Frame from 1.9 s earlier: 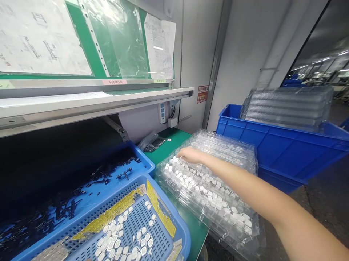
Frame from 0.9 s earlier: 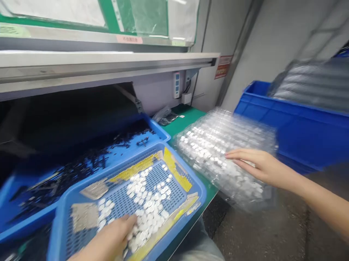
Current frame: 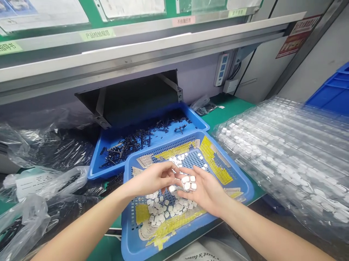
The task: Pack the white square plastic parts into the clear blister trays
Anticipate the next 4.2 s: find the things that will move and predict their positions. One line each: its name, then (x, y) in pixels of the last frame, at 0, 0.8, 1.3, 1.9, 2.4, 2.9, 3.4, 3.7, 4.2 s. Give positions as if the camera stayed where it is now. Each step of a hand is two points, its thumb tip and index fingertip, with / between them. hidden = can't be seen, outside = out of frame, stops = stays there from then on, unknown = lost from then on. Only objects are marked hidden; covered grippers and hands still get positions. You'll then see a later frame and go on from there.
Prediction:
handful of white square plastic parts: (188, 183) (189, 181) (199, 176) (209, 175) (193, 178) (202, 176) (201, 176) (202, 176) (208, 178)
left hand: (179, 180)/(180, 176) (180, 174)/(184, 172) (186, 160)/(188, 159) (182, 187)/(184, 188) (188, 171)/(186, 172) (174, 194)/(181, 194) (182, 185)/(183, 185) (189, 161)/(191, 161) (175, 177)/(178, 177)
right hand: (193, 165)/(180, 168) (196, 164)/(183, 165) (200, 166)/(197, 162) (206, 164)/(206, 164) (193, 167)/(188, 164) (202, 165)/(203, 164) (200, 166)/(198, 163) (202, 164)/(199, 161) (204, 164)/(203, 163)

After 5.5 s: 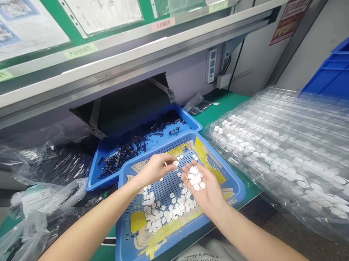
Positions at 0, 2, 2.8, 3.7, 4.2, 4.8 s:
handful of white square plastic parts: hidden (187, 191) (183, 176) stops
left hand: (178, 166)/(179, 166) (184, 191)/(189, 190) (172, 166)/(176, 167) (178, 164)/(181, 166) (178, 163)/(180, 166) (182, 163)/(184, 163)
right hand: (194, 165)/(193, 162) (250, 137)/(244, 137) (193, 164)/(181, 162) (193, 166)/(181, 163) (189, 168)/(181, 163) (187, 166)/(183, 164)

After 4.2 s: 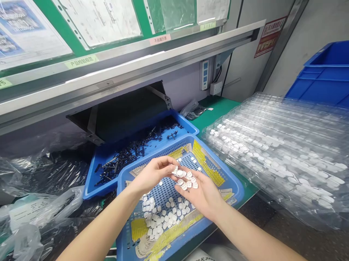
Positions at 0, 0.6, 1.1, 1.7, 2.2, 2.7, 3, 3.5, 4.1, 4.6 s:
handful of white square plastic parts: (185, 178) (185, 178) (183, 175) (188, 177) (191, 175) (190, 177) (191, 178) (193, 181) (200, 175) (201, 177)
left hand: (178, 166)/(180, 168) (182, 165)/(184, 166) (181, 165)/(183, 164) (174, 156)/(174, 157) (181, 181)/(185, 172) (184, 183)/(188, 176) (186, 189)/(188, 186) (194, 193)/(196, 174) (179, 177)/(177, 178) (181, 182)/(179, 180)
right hand: (188, 170)/(180, 166) (187, 169)/(182, 167) (186, 172)/(184, 166) (192, 168)/(183, 165) (205, 162)/(188, 158) (201, 163)/(184, 161) (203, 163)/(185, 160) (203, 163)/(187, 160) (207, 166)/(200, 162) (204, 166)/(201, 164)

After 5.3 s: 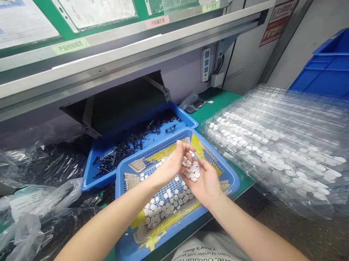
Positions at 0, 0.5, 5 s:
handful of white square plastic parts: (191, 170) (221, 165) hidden
left hand: (183, 142)/(198, 152) (229, 147)/(230, 155) unknown
right hand: (196, 157)/(193, 157) (217, 144)/(215, 145) (177, 187)/(178, 189)

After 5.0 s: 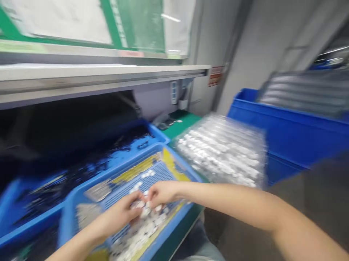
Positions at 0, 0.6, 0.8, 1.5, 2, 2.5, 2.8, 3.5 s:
handful of white square plastic parts: (144, 207) (142, 200) (142, 200) (141, 193) (143, 196) (177, 178) (177, 178) (173, 178)
right hand: (147, 208)/(148, 210) (151, 186)/(146, 187) (146, 190)/(144, 193) (145, 195)/(147, 196) (151, 189)/(151, 189) (176, 165)/(175, 167) (176, 165)/(176, 168) (172, 167)/(171, 166)

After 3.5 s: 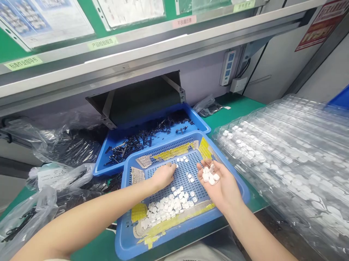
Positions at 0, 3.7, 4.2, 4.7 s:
left hand: (169, 175)/(174, 174) (198, 181)/(194, 164) (193, 174)/(198, 170) (184, 168)/(188, 166)
right hand: (211, 162)/(209, 160) (209, 188)/(205, 180) (216, 184)/(210, 185) (205, 173)/(201, 170)

